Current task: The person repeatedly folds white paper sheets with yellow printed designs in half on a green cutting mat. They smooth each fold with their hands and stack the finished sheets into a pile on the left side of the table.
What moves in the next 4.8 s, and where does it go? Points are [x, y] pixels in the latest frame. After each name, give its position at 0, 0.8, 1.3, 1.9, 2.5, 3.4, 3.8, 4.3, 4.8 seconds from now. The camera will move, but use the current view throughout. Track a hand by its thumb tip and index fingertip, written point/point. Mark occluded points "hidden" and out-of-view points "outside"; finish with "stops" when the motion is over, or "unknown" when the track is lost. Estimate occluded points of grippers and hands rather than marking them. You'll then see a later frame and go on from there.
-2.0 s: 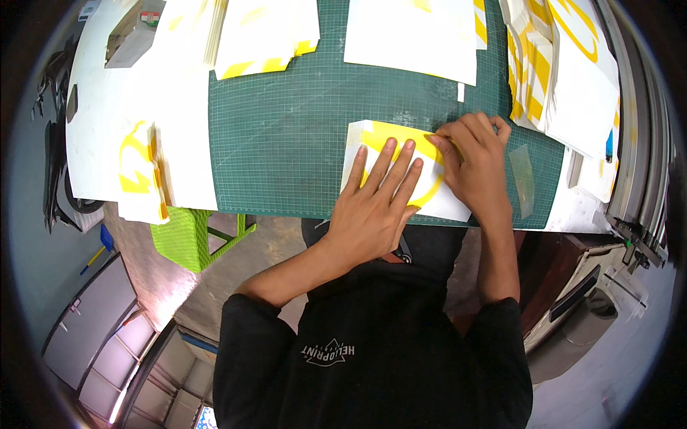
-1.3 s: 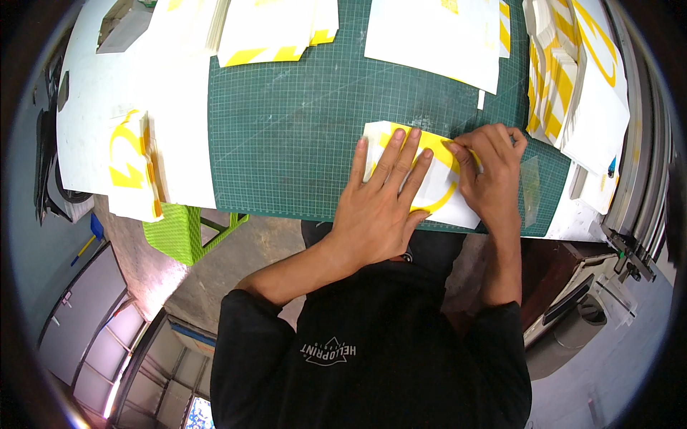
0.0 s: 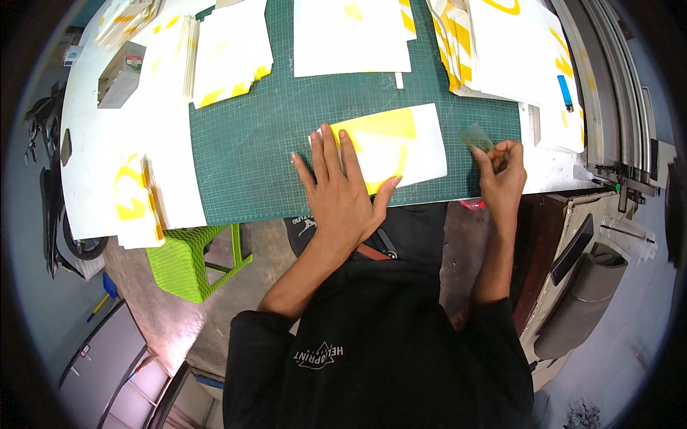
white paper bag with yellow print: [382, 148] [384, 153] [377, 151] [384, 153] [387, 160] [382, 162] [383, 199] [295, 128] [233, 38]
white paper bag with yellow print: [352, 32] [352, 32] [352, 32] [352, 32] [352, 32] [352, 32] [352, 32] [352, 32] [347, 125]
clear plastic creasing strip: [478, 140] [464, 148] [383, 122] [482, 154] [431, 182] [378, 84] [452, 137] stops
left hand: [386, 177]/[340, 136] [355, 200]/[323, 133] [355, 198]/[319, 126] [356, 187]/[317, 125] [388, 214]/[382, 193] [376, 219]/[373, 186] [345, 235]/[357, 214] [281, 143]/[253, 119] [252, 72]/[236, 53]
right hand: [479, 150]/[495, 143] [461, 165]/[470, 155] [392, 139]/[398, 126] [478, 168]/[486, 159] [441, 193]/[446, 180] [394, 93]/[389, 75] [436, 174]/[453, 130] [360, 155]/[358, 118] [350, 211]/[363, 166]

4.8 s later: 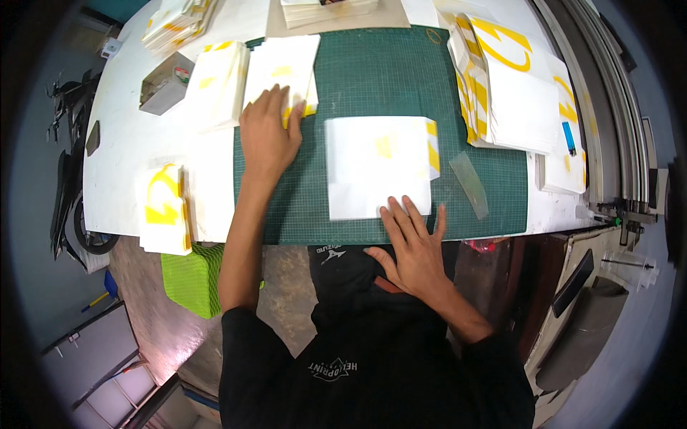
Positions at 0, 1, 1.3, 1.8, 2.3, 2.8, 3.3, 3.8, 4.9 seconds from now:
white paper bag with yellow print: [380, 167] [376, 171] [378, 169] [378, 181] [375, 195] [375, 229] [375, 196] [370, 198] [394, 209]
left hand: [297, 108]/[284, 88] [349, 202]/[340, 178] [350, 201]/[340, 178] [320, 190]/[312, 168] [314, 196]/[312, 177] [323, 197]/[316, 167] [332, 214]/[326, 186] [327, 219]/[320, 197] [340, 202]/[326, 174]
right hand: [374, 243]/[389, 204] [412, 197]/[425, 202] [416, 185]/[426, 187] [428, 212]/[427, 207] [430, 220]/[420, 211] [440, 245]/[430, 235] [431, 224]/[412, 213] [409, 243]/[404, 230] [441, 234]/[438, 213]

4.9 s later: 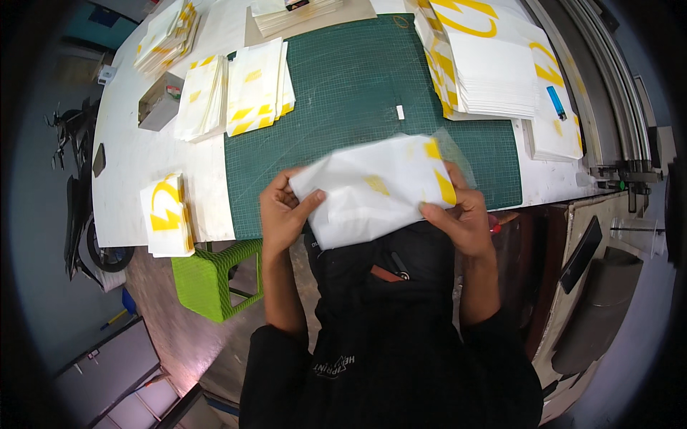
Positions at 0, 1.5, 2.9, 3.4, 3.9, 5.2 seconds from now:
white paper bag with yellow print: [372, 191] [368, 178] [372, 169] [374, 189] [376, 207] [377, 218]
left hand: [323, 191]/[308, 166] [341, 218]/[333, 185] [325, 210]/[323, 196] [332, 210]/[327, 205] [353, 226]/[350, 218] [288, 143]/[292, 132]
right hand: [421, 210]/[416, 189] [418, 200]/[417, 182] [419, 202]/[422, 186] [418, 200]/[422, 198] [409, 208]/[415, 187] [417, 215]/[399, 202]

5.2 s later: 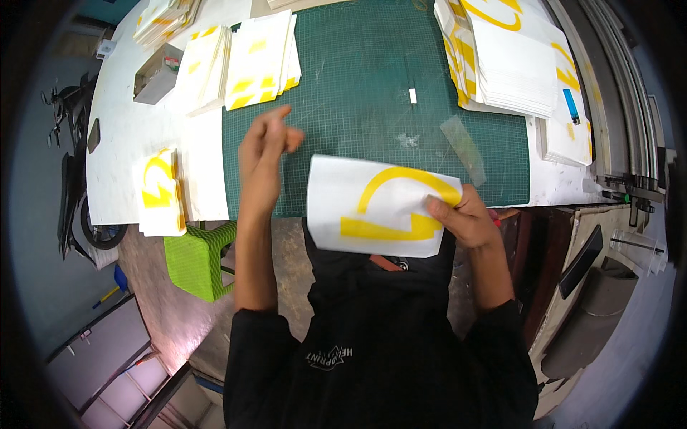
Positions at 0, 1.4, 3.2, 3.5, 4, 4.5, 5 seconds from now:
white paper bag with yellow print: [381, 206] [374, 166] [368, 149] [367, 148] [368, 148] [368, 150] [367, 156]
left hand: [289, 120]/[294, 108] [340, 192]/[318, 142] [381, 222]/[373, 186] [376, 224]/[366, 187] [349, 225]/[335, 192] [408, 222]/[387, 183] [398, 236]/[387, 190]
right hand: [425, 207]/[405, 190] [440, 187]/[438, 175] [389, 213]/[392, 184] [396, 219]/[401, 189] [352, 224]/[355, 193] [416, 207]/[422, 181] [395, 195]/[406, 156]

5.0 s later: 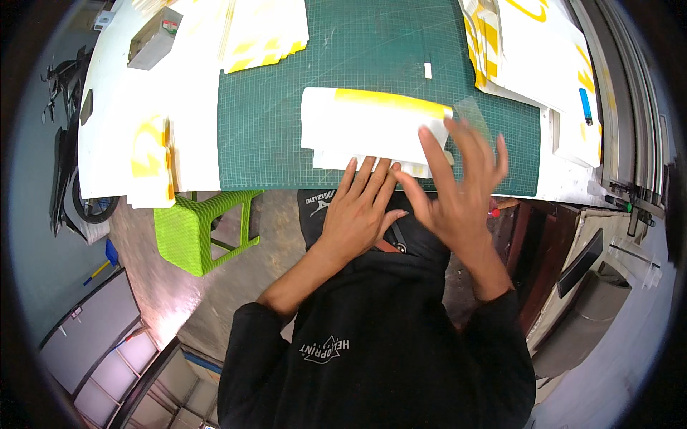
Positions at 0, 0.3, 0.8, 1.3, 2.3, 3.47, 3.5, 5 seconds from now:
white paper bag with yellow print: [376, 129] [379, 123] [408, 200] [384, 210] [378, 150] [376, 120] [376, 117] [379, 115]
left hand: [400, 216]/[394, 166] [404, 211]/[397, 167] [365, 243]/[372, 231] [337, 232]/[333, 215] [329, 159]/[313, 127] [312, 120]/[303, 105] [312, 120]/[302, 105] [326, 129]/[328, 117]
right hand: [405, 173]/[422, 130] [422, 116]/[451, 75] [463, 265]/[476, 118] [379, 248]/[373, 164] [441, 161]/[446, 157] [434, 120]/[432, 116] [435, 120]/[432, 115] [430, 130]/[435, 120]

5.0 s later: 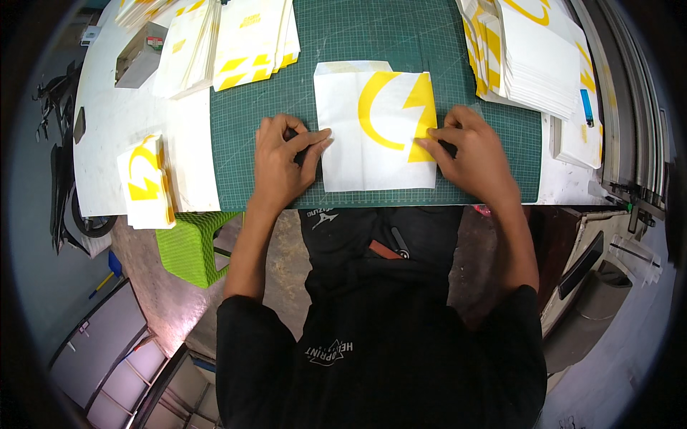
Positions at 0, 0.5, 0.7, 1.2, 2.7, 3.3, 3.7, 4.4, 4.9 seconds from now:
white paper bag with yellow print: [377, 129] [378, 129] [378, 131] [377, 129] [389, 140] [381, 129] [383, 131] [382, 149] [381, 147]
left hand: [324, 145]/[324, 133] [323, 176]/[326, 136] [320, 176]/[324, 138] [326, 159]/[319, 96] [362, 180]/[339, 122] [374, 199]/[358, 159] [374, 176]/[366, 126] [374, 205]/[376, 172] [375, 210]/[374, 174]
right hand: [430, 141]/[434, 130] [441, 171]/[437, 135] [446, 180]/[438, 139] [434, 153]/[431, 103] [433, 187]/[456, 145] [417, 179]/[430, 142] [420, 167]/[415, 128] [415, 195]/[412, 178] [413, 198]/[411, 179]

